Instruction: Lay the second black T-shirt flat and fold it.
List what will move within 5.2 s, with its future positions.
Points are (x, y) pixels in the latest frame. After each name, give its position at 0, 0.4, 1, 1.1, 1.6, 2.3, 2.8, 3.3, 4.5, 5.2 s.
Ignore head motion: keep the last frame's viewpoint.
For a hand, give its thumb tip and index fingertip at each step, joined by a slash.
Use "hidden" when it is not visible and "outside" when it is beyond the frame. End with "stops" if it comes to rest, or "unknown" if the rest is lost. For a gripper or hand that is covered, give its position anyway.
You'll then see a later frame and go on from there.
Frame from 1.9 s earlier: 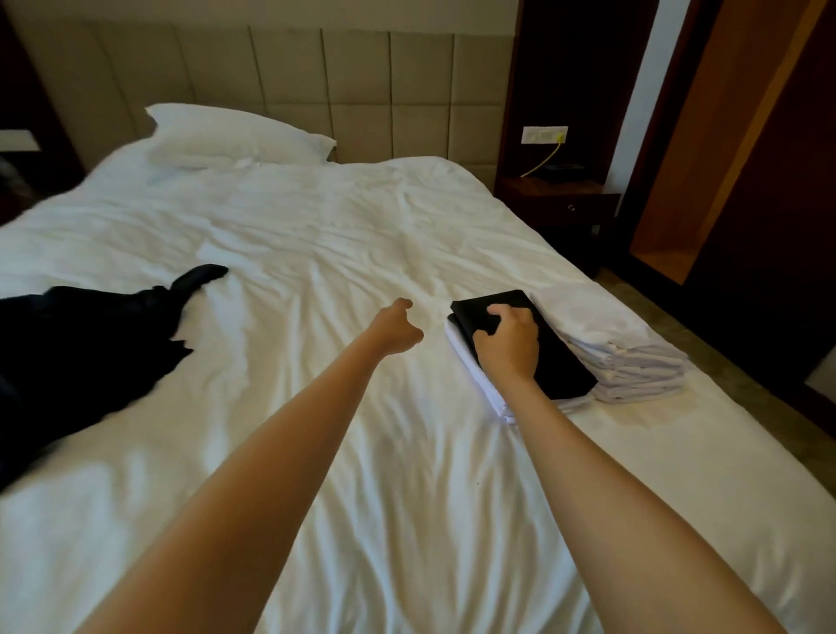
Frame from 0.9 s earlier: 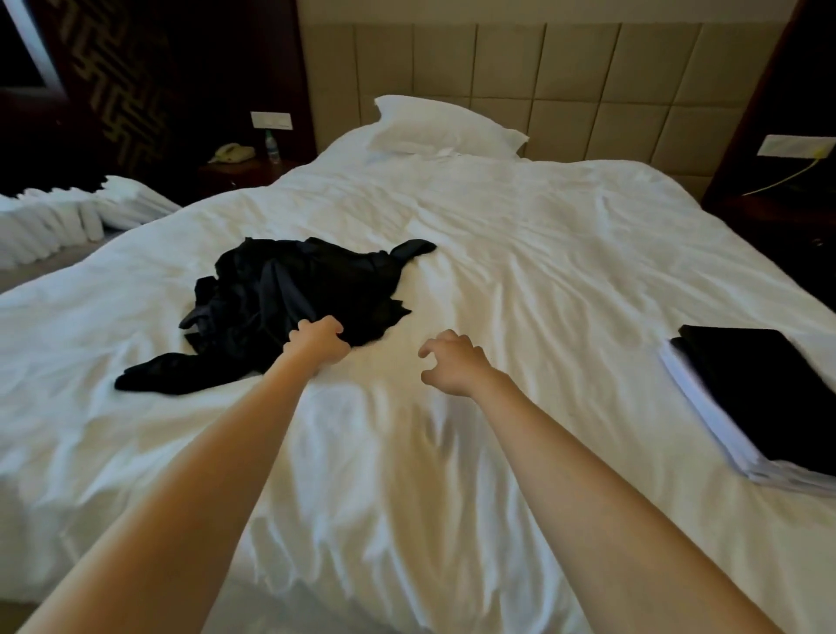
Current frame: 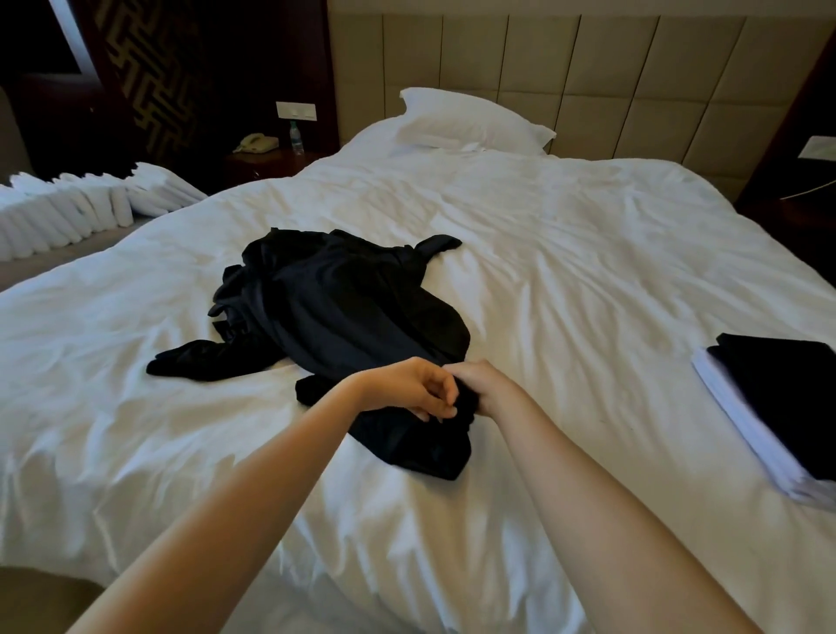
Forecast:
black T-shirt with white print: (379, 346) (439, 407) (490, 454) (491, 448) (524, 458) (520, 442) (535, 464) (533, 444) (534, 448) (532, 454)
left hand: (449, 412)/(449, 408) (423, 395)/(433, 393) (468, 517)/(475, 487) (470, 554)/(490, 488) (499, 484)/(512, 466) (474, 414)/(476, 412) (521, 482)/(517, 409) (480, 395)/(488, 400) (532, 389)/(505, 383) (476, 353)/(475, 371)
right hand: (438, 382)/(440, 381) (528, 432)/(534, 424) (554, 479)/(573, 451) (563, 451)/(578, 453) (727, 486)/(757, 453) (647, 462)/(637, 462) (676, 427)/(659, 456) (700, 461)/(702, 473) (696, 401)/(687, 430) (699, 464)/(692, 453)

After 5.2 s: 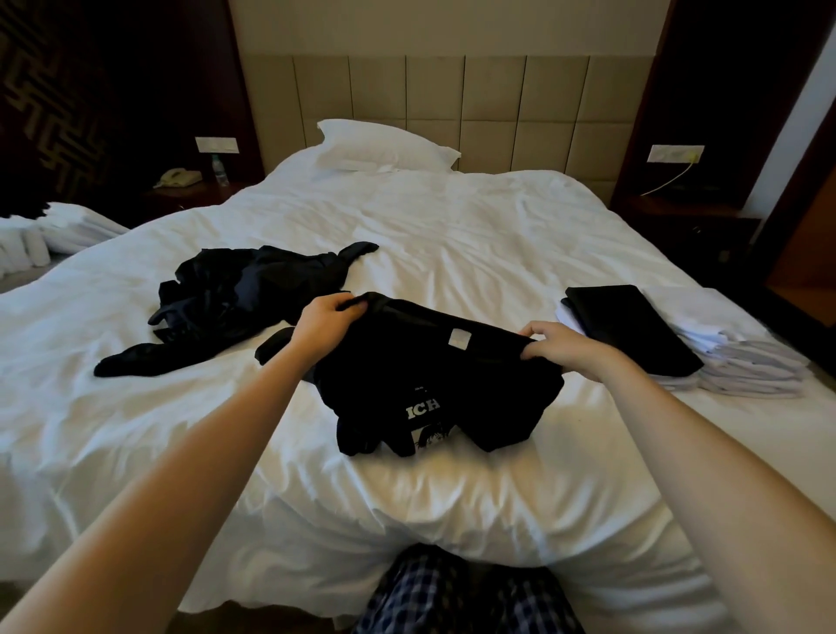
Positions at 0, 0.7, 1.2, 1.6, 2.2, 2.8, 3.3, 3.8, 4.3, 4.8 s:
black T-shirt with white print: (425, 379) (403, 404) (415, 426) (429, 422) (448, 417) (452, 400) (441, 389) (443, 375) (446, 364) (443, 367)
left hand: (365, 300)/(367, 314) (397, 473)/(391, 399) (424, 463)/(418, 467) unknown
right hand: (520, 355)/(516, 349) (465, 411)/(469, 383) (477, 451)/(473, 460) unknown

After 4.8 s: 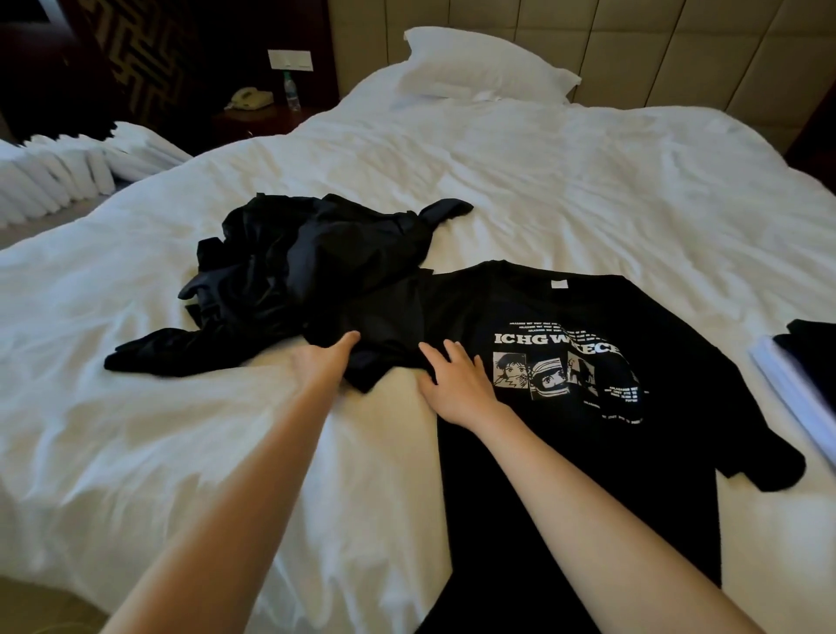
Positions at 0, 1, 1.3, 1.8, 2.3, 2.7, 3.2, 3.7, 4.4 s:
black T-shirt with white print: (568, 425) (569, 448) (557, 453) (566, 464) (572, 493) (590, 551) (572, 568) (571, 575) (560, 571)
left hand: (357, 332)/(312, 348) (370, 426)/(361, 434) (475, 474)/(461, 510) (520, 505)/(533, 524) (476, 545)/(477, 549) (448, 579)/(469, 580) outside (367, 613)/(375, 598) outside/(319, 631)
right hand: (423, 370)/(424, 338) (483, 429)/(492, 384) (614, 477)/(643, 442) (657, 556)/(647, 546) outside/(663, 623) outside outside outside outside

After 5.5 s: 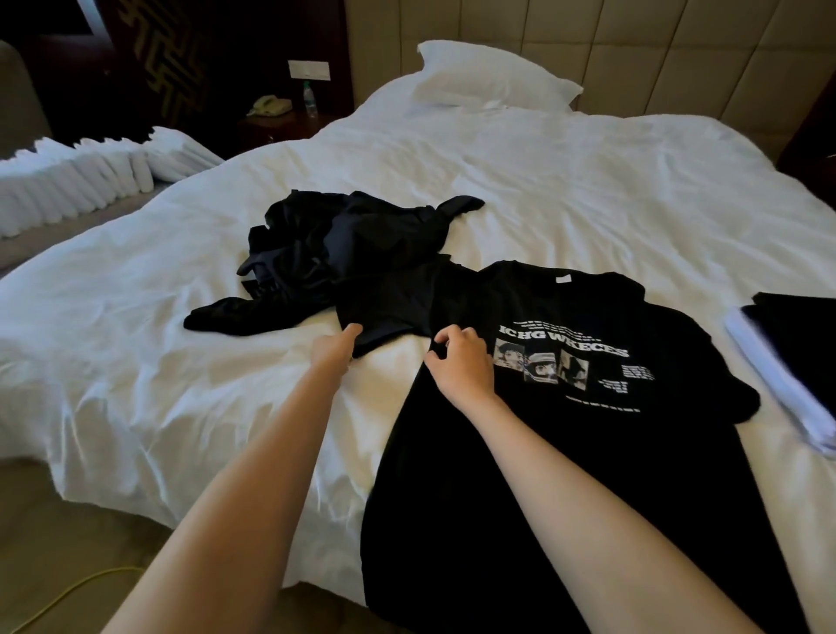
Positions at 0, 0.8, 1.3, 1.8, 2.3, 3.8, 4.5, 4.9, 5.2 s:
black T-shirt with white print: (562, 438) (537, 414) (540, 418) (530, 413) (540, 421) (529, 407) (534, 396) (531, 401) (498, 393)
left hand: (360, 324)/(350, 341) (334, 286)/(321, 272) (322, 296)/(294, 263) (456, 279)/(443, 244) (600, 320)/(597, 284) (674, 350)/(665, 326) (693, 326)/(685, 324) (516, 272)/(520, 284) (437, 273)/(436, 283)
right hand: (431, 350)/(437, 336) (370, 341)/(388, 307) (396, 332)/(405, 314) (555, 322)/(558, 310) (725, 360)/(724, 341) (715, 343)/(734, 351) (702, 293)/(697, 296) (613, 312)/(594, 300) (545, 311)/(537, 288)

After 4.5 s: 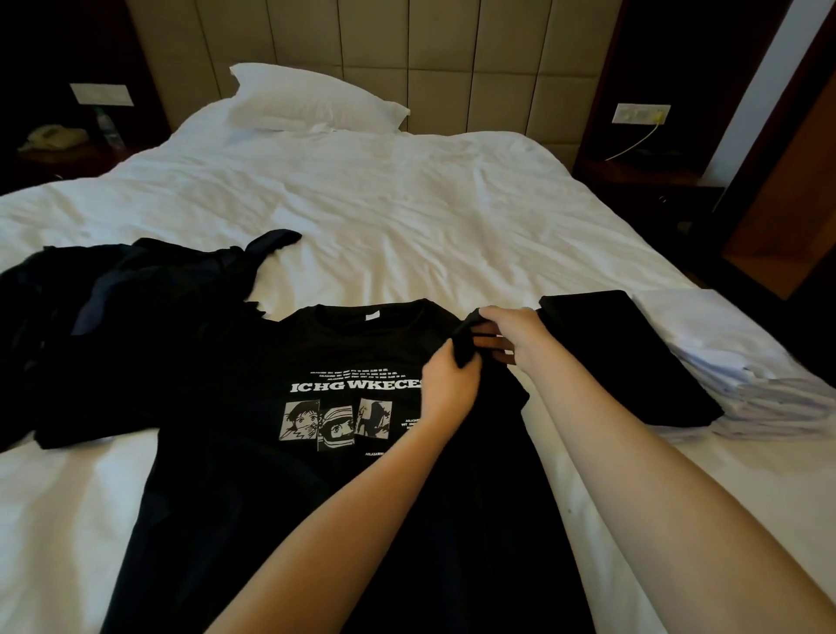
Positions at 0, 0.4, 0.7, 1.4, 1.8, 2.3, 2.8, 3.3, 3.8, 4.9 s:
black T-shirt with white print: (346, 457) (349, 461) (315, 459) (278, 440) (276, 427) (282, 433) (290, 428) (296, 424) (308, 417) (263, 520)
left hand: (479, 349)/(476, 347) (305, 320)/(312, 333) (211, 337)/(221, 346) (91, 334)/(96, 364) (77, 350)/(59, 368) (138, 346)/(141, 313) (264, 327)/(259, 323) (272, 330)/(272, 324) (296, 319)/(285, 307) (219, 476)/(207, 489)
right hand: (482, 314)/(476, 319) (411, 345)/(396, 334) (347, 357)/(339, 331) (231, 325)/(235, 334) (223, 319)/(227, 318) (273, 318)/(267, 288) (349, 335)/(357, 336) (362, 329)/(368, 332) (360, 321)/(357, 327) (224, 542)/(224, 533)

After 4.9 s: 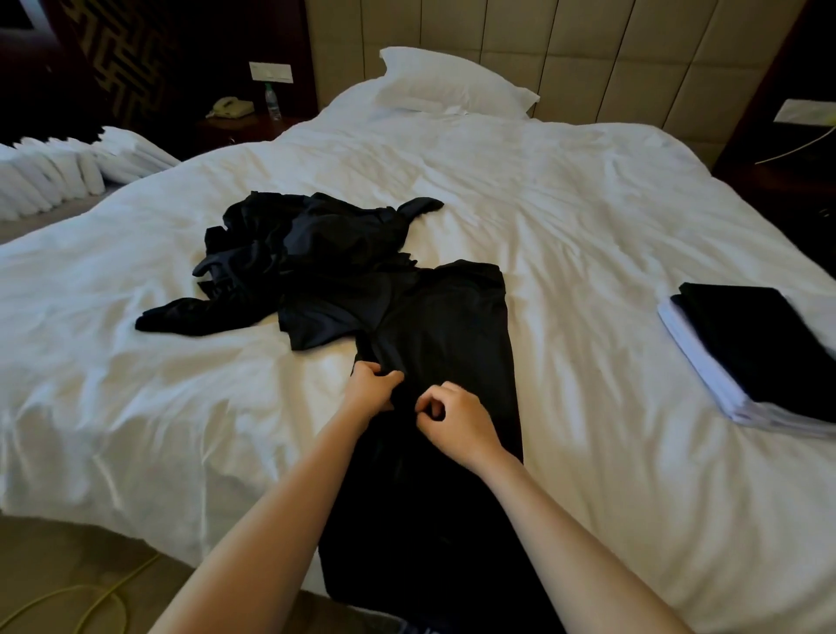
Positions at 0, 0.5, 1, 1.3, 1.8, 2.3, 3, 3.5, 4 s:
black T-shirt with white print: (438, 405) (433, 421) (430, 420) (426, 428) (426, 430) (425, 452) (429, 435) stops
left hand: (399, 371)/(390, 378) (377, 391)/(375, 404) (378, 442)/(374, 447) (351, 465)/(350, 467) (343, 500)/(331, 495) (359, 546)/(352, 543) (349, 609)/(336, 592) (319, 487)/(315, 470) (321, 380)/(311, 397)
right hand: (414, 411)/(412, 406) (409, 475)/(421, 462) (360, 554)/(359, 505) (331, 620)/(334, 584) (509, 491)/(537, 486) (508, 531)/(508, 550) (504, 633)/(525, 628) (505, 504)/(499, 496) (420, 384)/(414, 377)

